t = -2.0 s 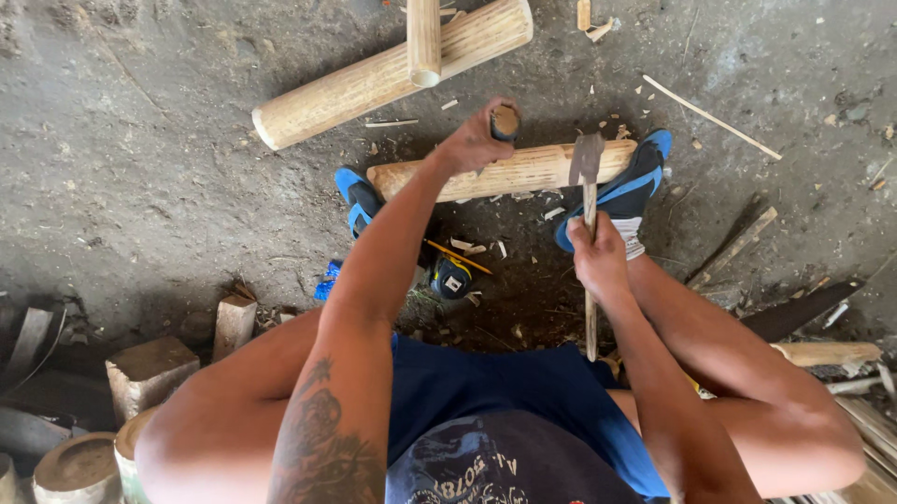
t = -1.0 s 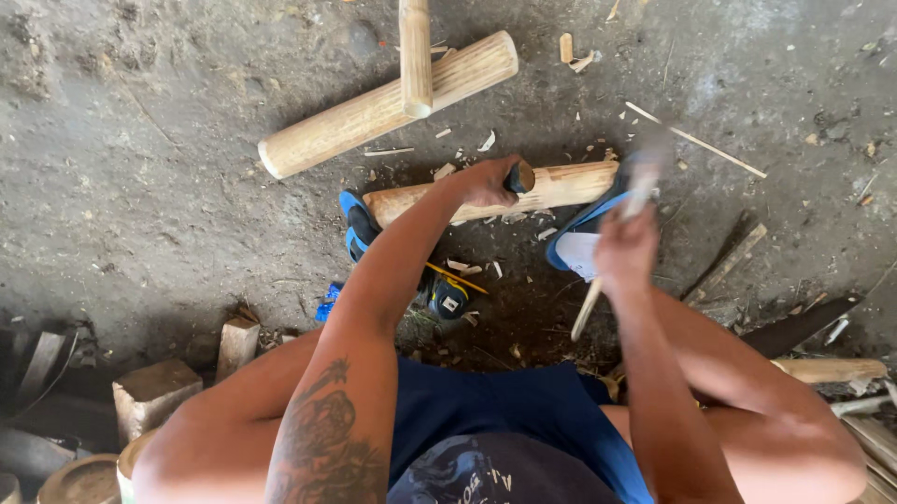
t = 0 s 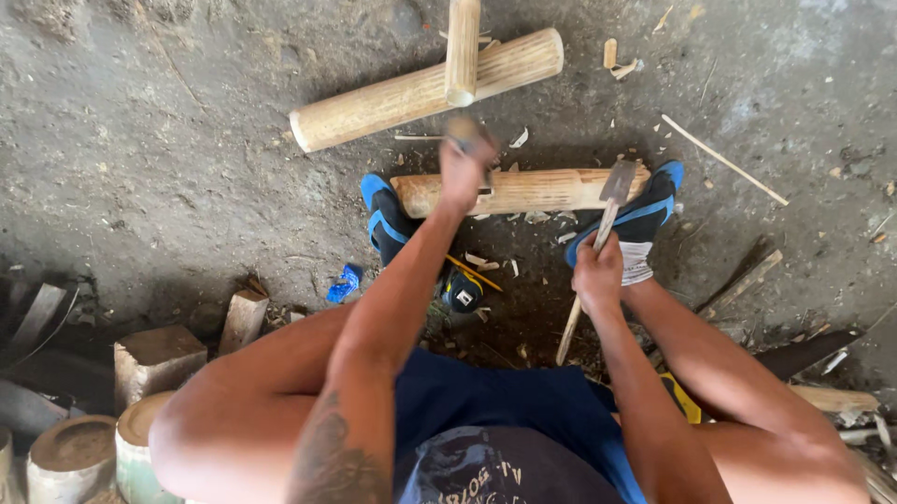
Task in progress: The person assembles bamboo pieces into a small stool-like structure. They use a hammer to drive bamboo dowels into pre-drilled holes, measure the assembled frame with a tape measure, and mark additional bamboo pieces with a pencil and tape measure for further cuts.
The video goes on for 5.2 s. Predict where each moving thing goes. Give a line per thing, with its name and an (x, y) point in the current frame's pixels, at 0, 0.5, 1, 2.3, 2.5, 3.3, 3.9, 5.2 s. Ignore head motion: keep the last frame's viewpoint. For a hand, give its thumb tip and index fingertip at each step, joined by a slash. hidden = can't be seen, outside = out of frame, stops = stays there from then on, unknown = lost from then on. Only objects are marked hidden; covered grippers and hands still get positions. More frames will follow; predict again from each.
claw hammer with wooden handle: (605, 228) (569, 234) (562, 190) (479, 167) (527, 181) (569, 234) (581, 240) (552, 233)
wood chisel: (472, 154) (444, 164) (456, 175) (451, 177) (470, 145) (402, 179) (500, 149) (475, 166)
left hand: (492, 157)/(484, 142) (458, 160)/(436, 139) (477, 180)/(459, 151) (474, 175)/(458, 154) (483, 156)/(466, 135) (418, 158)/(392, 158) (520, 163)/(516, 142) (498, 164)/(491, 150)
right hand: (583, 248)/(585, 245) (558, 254)/(559, 250) (558, 214)/(564, 198) (504, 194)/(505, 175) (529, 207)/(533, 191) (560, 260)/(561, 255) (570, 260)/(572, 255) (545, 256)/(550, 246)

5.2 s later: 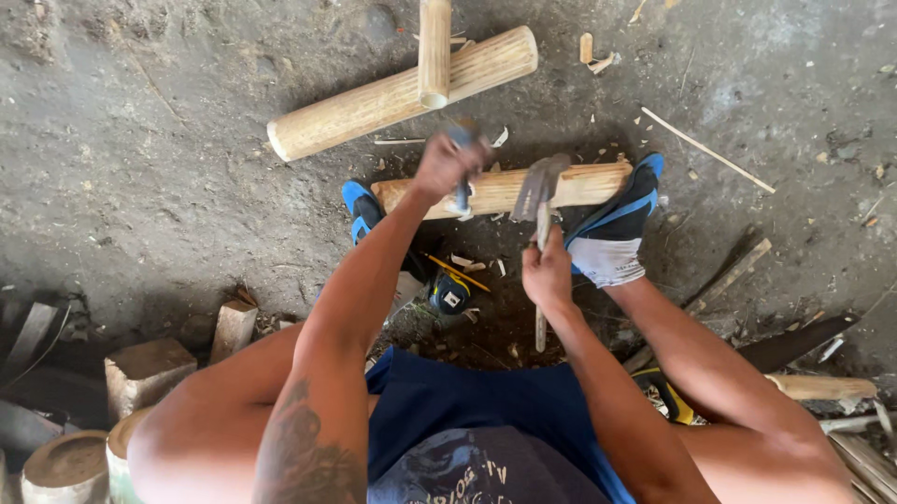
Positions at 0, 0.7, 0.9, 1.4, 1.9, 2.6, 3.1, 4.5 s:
claw hammer with wooden handle: (542, 224) (542, 223) (541, 222) (456, 170) (442, 169) (475, 172) (571, 221) (553, 225)
wood chisel: (462, 161) (429, 184) (428, 186) (428, 182) (432, 180) (434, 188) (467, 143) (520, 188)
left hand: (485, 157)/(478, 144) (439, 185)/(419, 161) (438, 184)/(418, 161) (449, 180)/(424, 159) (453, 181)/(428, 161) (461, 182)/(441, 167) (487, 140)/(466, 104) (527, 207)/(545, 174)
right hand: (536, 246)/(540, 236) (535, 242)/(537, 236) (534, 239)/(537, 235) (481, 184)/(480, 172) (458, 179)/(456, 165) (501, 199)/(500, 177) (564, 237)/(567, 230) (564, 242)/(575, 232)

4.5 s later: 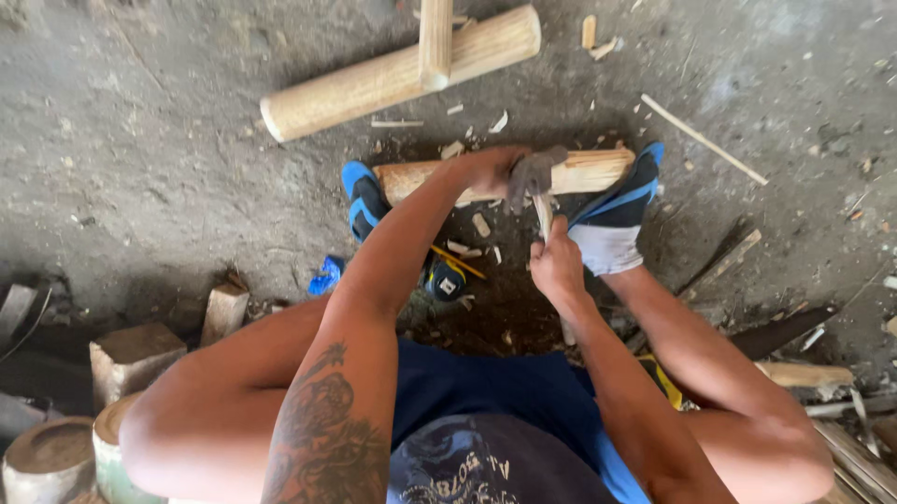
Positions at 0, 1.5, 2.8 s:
claw hammer with wooden handle: (544, 217) (580, 80) (585, 96)
wood chisel: (510, 179) (473, 130) (460, 132)
left hand: (517, 198)/(535, 164) (489, 143)/(486, 114) (478, 144)/(479, 116)
right hand: (554, 234)/(565, 223) (556, 117)/(560, 101) (569, 120)/(574, 103)

